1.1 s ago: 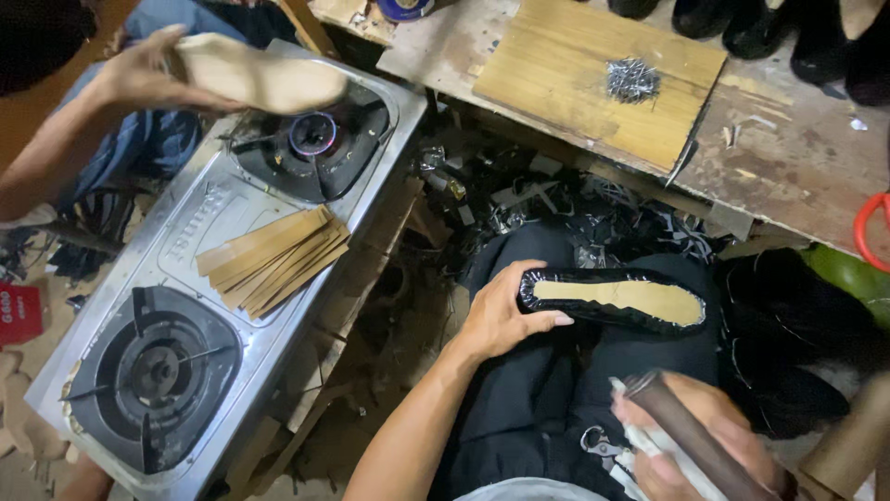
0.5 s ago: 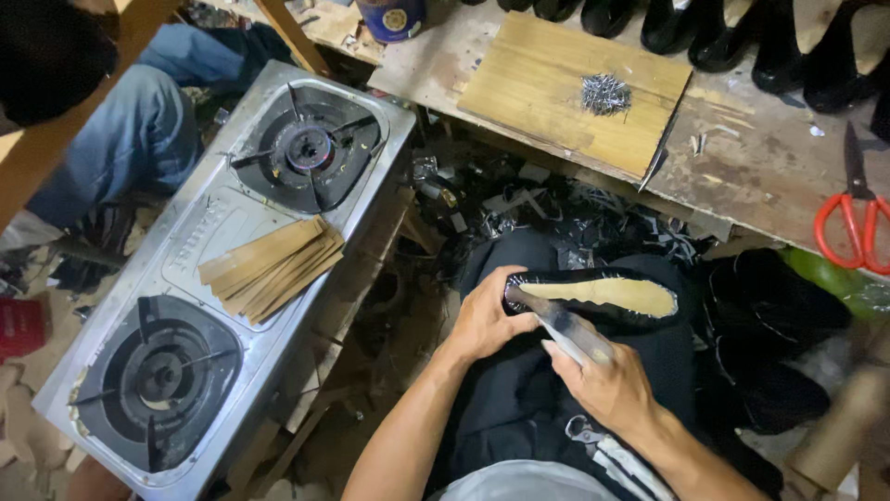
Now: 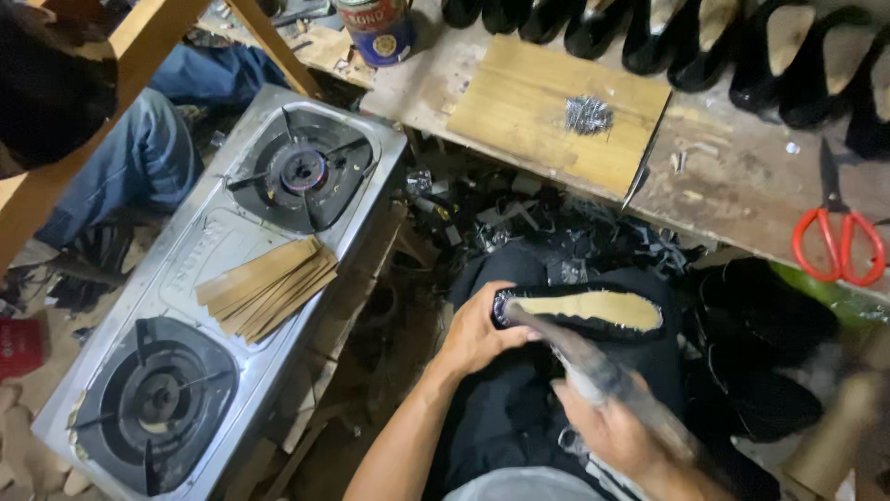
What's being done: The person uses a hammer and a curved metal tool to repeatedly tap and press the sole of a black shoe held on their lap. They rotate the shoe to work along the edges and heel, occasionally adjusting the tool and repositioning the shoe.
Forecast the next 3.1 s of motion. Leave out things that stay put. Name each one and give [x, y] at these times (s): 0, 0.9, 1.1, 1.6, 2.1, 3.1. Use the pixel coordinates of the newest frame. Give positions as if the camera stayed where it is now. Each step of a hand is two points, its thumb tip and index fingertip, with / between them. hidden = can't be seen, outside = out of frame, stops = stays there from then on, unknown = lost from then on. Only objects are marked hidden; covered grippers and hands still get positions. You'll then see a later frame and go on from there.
black shoe with tan sole on a wooden last: [584, 309] [572, 324] [574, 319] [600, 327] [595, 334] [612, 415]
cobbler's hammer with white handle: [590, 367] [667, 391] [608, 372] [758, 415] [661, 360] [739, 190]
left hand: [533, 337]/[512, 291] [530, 356]/[503, 302] [536, 350]/[509, 297] [562, 365]/[565, 295] [563, 366]/[565, 296] [580, 454]/[584, 389]
right hand: [560, 396]/[559, 380] [619, 396]/[617, 391] [592, 395]/[597, 384] [689, 395]/[677, 385] [651, 382]/[664, 359] [731, 242]/[748, 197]

